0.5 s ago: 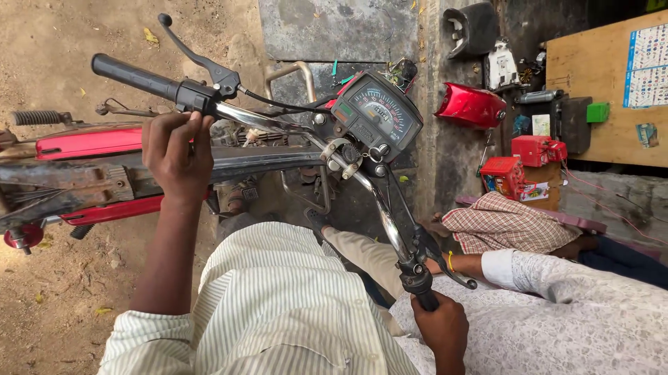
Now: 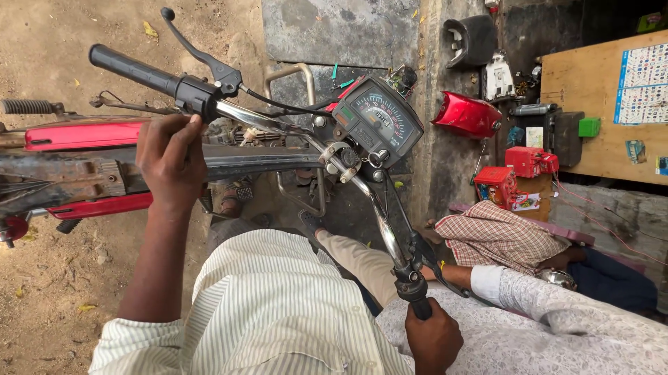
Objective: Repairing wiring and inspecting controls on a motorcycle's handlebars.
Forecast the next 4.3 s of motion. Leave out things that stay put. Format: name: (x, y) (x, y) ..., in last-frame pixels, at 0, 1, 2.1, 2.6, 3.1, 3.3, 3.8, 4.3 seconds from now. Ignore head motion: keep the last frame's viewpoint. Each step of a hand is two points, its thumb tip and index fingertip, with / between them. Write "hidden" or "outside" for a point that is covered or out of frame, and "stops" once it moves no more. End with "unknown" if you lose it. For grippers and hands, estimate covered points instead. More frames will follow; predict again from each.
red motorcycle with chrome handlebars: (336, 159) (338, 167) (337, 169) (338, 175) (340, 185) (335, 187) (336, 184) (336, 162)
left hand: (196, 124)/(195, 121) (206, 122)/(197, 89) (180, 117)/(177, 70) (182, 112)/(182, 71) (186, 129)/(184, 73) (199, 152)/(184, 80) (204, 121)/(184, 61) (205, 122)/(176, 53)
right hand: (409, 304)/(419, 311) (406, 300)/(416, 304) (408, 299)/(418, 303) (406, 297)/(415, 301) (413, 293)/(427, 292) (414, 284)/(427, 286) (422, 288)/(431, 286) (415, 292)/(424, 297)

